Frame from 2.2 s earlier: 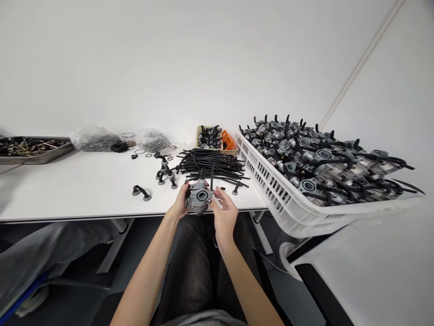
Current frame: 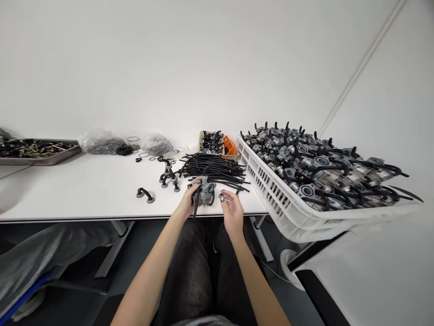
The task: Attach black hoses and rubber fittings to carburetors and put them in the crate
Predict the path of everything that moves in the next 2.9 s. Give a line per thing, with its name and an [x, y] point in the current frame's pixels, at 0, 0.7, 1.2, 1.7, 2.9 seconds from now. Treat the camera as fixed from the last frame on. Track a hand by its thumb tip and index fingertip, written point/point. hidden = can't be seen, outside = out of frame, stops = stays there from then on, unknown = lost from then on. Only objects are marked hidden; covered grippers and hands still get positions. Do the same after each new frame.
thin black hose: [196, 203] [212, 196] [209, 194] [205, 191] [210, 189]
right hand: [221, 199]/[220, 192] [217, 202]/[214, 201] [215, 199]/[214, 200] [208, 200]/[220, 184] [207, 196]/[213, 184]

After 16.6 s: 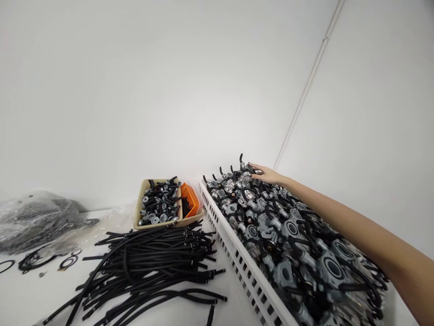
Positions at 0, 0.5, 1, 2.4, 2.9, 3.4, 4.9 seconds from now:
curved black rubber fitting with metal cap: [211, 316] [211, 316] [211, 316] [211, 322] [210, 325] [216, 319] [194, 316]
right hand: [250, 175]/[247, 162] [311, 319]/[312, 268] outside outside/[207, 302] outside/[206, 310] outside/[213, 314] outside/[180, 309]

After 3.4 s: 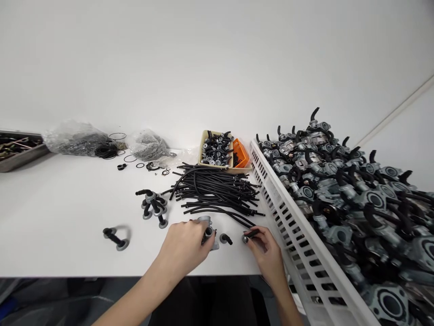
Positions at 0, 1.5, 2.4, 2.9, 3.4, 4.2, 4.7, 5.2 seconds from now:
silver metal carburetor: [205, 233] [214, 231] [222, 229] stops
curved black rubber fitting with metal cap: [251, 235] [238, 224] [244, 222] stops
left hand: [209, 229]/[202, 239] [217, 245]/[210, 217] [226, 239]/[218, 214] stops
right hand: [248, 237]/[251, 230] [232, 225]/[229, 215] [237, 223]/[236, 218] stops

